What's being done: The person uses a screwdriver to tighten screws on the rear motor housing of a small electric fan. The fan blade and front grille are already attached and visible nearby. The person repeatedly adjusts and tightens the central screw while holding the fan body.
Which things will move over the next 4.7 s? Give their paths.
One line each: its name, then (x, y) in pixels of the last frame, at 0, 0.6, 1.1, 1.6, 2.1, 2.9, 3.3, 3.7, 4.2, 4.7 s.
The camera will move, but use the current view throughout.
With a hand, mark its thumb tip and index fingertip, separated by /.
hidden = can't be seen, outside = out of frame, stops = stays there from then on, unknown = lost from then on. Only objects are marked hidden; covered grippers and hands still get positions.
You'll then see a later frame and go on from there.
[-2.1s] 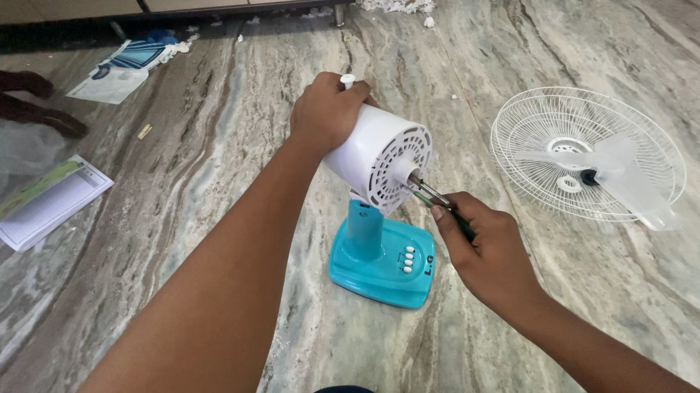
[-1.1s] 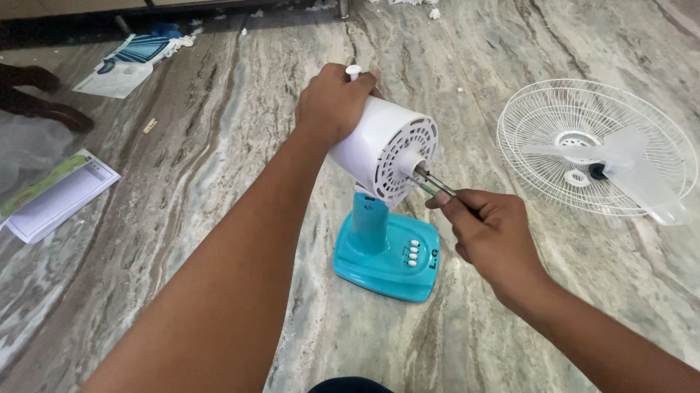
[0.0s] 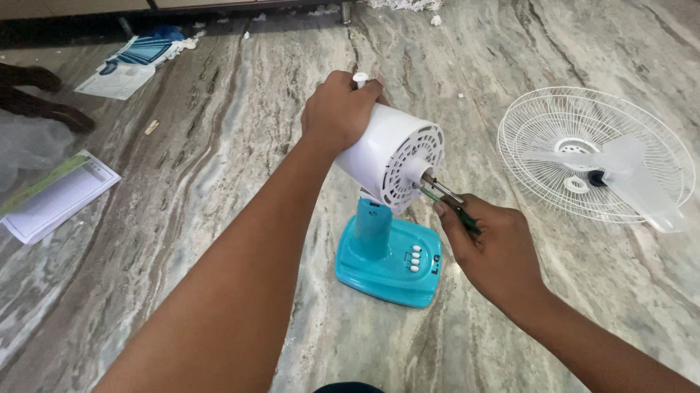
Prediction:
teal and white table fan body: (375, 211) (374, 213) (375, 213) (374, 216) (377, 216) (379, 215) (392, 246) (430, 280) (443, 271) (503, 263)
green-handled screwdriver: (455, 211) (454, 210) (454, 211) (463, 210) (465, 194) (518, 199) (499, 219) (506, 226) (508, 214) (431, 221)
small metal screw: hidden hidden hidden hidden hidden (471, 194) (460, 220) (471, 231) (468, 223) (398, 224)
left hand: (377, 83)/(360, 96) (379, 81)/(364, 98) (377, 87)/(372, 105) (373, 95)/(372, 109) (376, 89)/(366, 102) (376, 69)/(377, 114) (305, 125)/(340, 153) (326, 193)/(360, 208) (335, 193)/(366, 210) (338, 195)/(373, 212)
right hand: (440, 212)/(440, 213) (455, 214)/(452, 217) (450, 213)/(435, 215) (441, 216)/(445, 214) (419, 202)/(428, 194) (475, 203)/(477, 203) (470, 221)/(468, 220) (474, 231)/(476, 230) (475, 226)/(475, 222) (404, 228)/(400, 222)

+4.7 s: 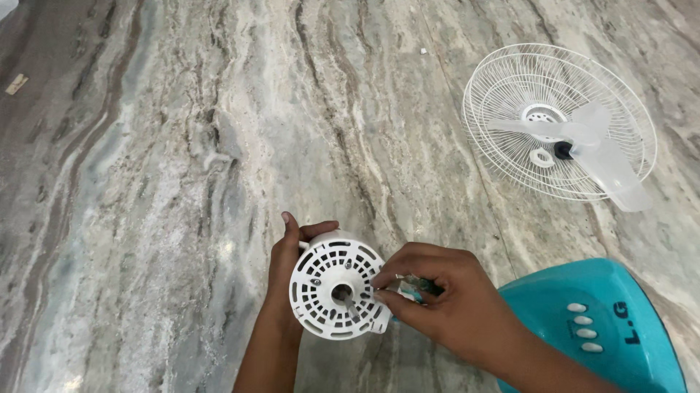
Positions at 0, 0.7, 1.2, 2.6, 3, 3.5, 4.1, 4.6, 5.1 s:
teal and white table fan body: (505, 311) (503, 309) (503, 309) (512, 305) (514, 305) (513, 308) (522, 307) (431, 322) (451, 312)
green-handled screwdriver: (422, 285) (409, 289) (413, 302) (414, 285) (413, 288) (413, 292) (429, 271) (428, 263) (454, 235)
small metal screw: (373, 289) hidden hidden hidden hidden hidden hidden hidden (386, 278)
right hand: (382, 297)/(377, 285) (374, 302)/(375, 288) (381, 312)/(379, 292) (381, 302)/(375, 280) (382, 307)/(378, 285) (385, 315)/(379, 292) (395, 291)/(397, 248) (382, 289)/(390, 265) (455, 254)/(452, 231)

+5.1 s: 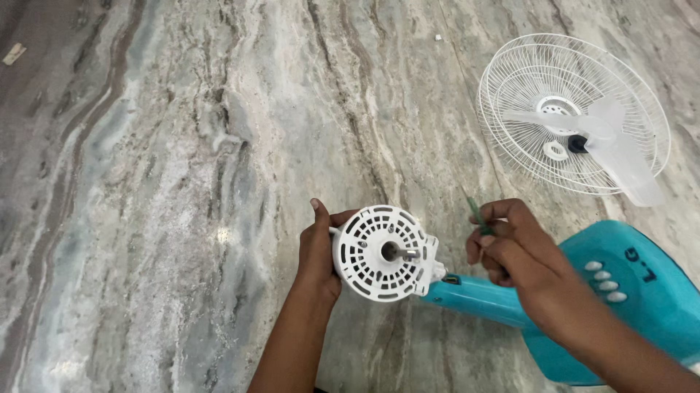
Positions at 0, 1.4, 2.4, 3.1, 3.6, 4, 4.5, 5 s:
green-handled screwdriver: (479, 218) (449, 226) (425, 231) (452, 230) (446, 221) (458, 245) (436, 236) (439, 238)
right hand: (481, 236)/(475, 215) (453, 241)/(431, 205) (433, 240)/(416, 204) (426, 254)/(477, 234) (426, 247)/(439, 228) (434, 261)/(478, 248) (434, 257)/(441, 228) (427, 256)/(454, 239)

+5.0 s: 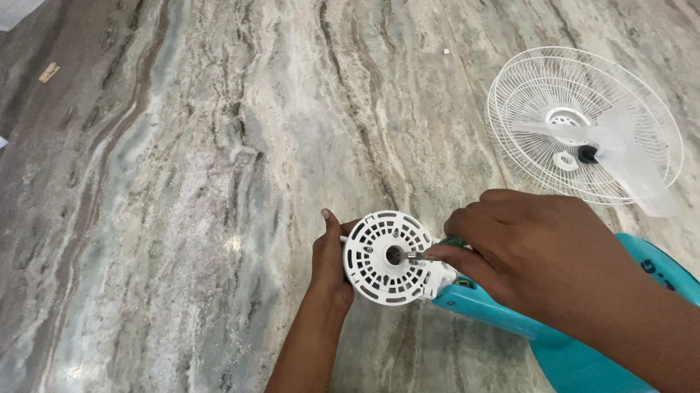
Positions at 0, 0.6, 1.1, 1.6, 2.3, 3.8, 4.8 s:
right hand: (436, 261)/(463, 244) (452, 245)/(434, 207) (453, 248)/(475, 231) (446, 248)/(455, 223) (453, 254)/(476, 237) (457, 260)/(434, 212) (458, 255)/(448, 213)

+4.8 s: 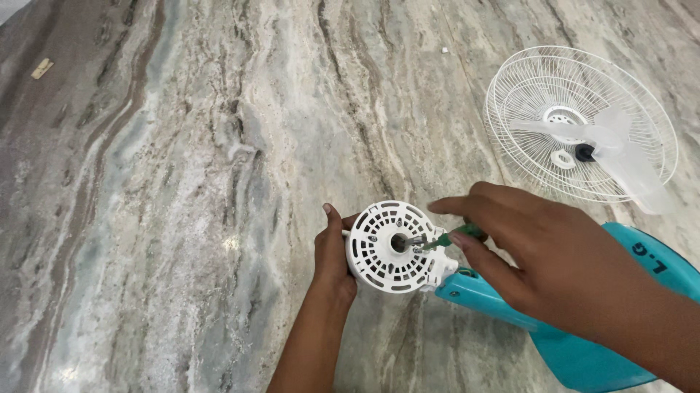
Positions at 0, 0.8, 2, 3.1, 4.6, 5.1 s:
teal and white table fan body: (479, 297) (479, 295) (478, 293) (458, 308) (454, 314) (455, 315)
green-handled screwdriver: (448, 238) (462, 238) (572, 171) (524, 219) (516, 230) (514, 232)
left hand: (326, 206)/(368, 215) (326, 206)/(368, 215) (323, 202)/(364, 213) (310, 211)/(350, 223) (314, 211)/(353, 224) (316, 209)/(356, 222)
right hand: (456, 248)/(446, 207) (454, 257)/(474, 239) (551, 185)/(553, 178) (531, 248)/(529, 234) (528, 240)/(532, 235) (531, 244)/(526, 235)

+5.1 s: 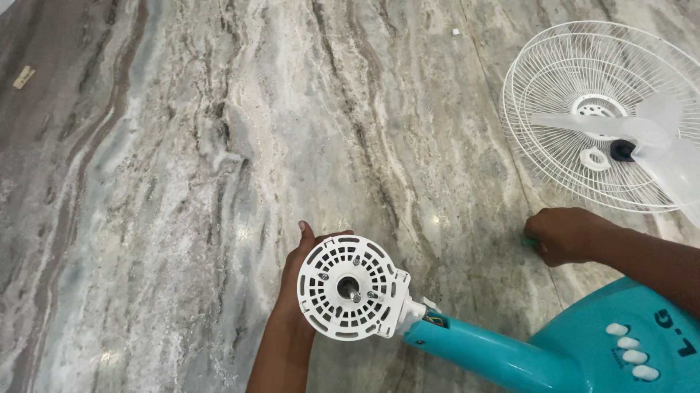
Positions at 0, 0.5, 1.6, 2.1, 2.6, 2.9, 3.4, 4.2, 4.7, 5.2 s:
teal and white table fan body: (454, 342) (461, 348) (543, 339) (530, 334) (527, 334) (529, 335) (530, 338) (535, 342) (537, 342) (530, 343)
green-handled screwdriver: (529, 241) (488, 203) (452, 337) (426, 339) (423, 338) (432, 330) (427, 338) (431, 356) stops
small metal screw: hidden hidden (398, 331) (385, 323) (385, 322) (390, 318) (386, 323) (390, 327) stops
left hand: (303, 221)/(348, 234) (308, 221)/(352, 236) (314, 241)/(361, 245) (315, 243)/(365, 248) (316, 242)/(365, 246) (316, 242)/(368, 247) (319, 242)/(367, 248) (341, 241)/(362, 244) (350, 243)/(366, 256) (354, 244)/(366, 256)
right hand: (548, 256)/(543, 245) (489, 231)/(488, 217) (408, 346)/(400, 320) (389, 340)/(383, 320) (395, 341)/(390, 319) (401, 334)/(394, 311) (397, 340)/(396, 320) (401, 346)/(397, 322) stops

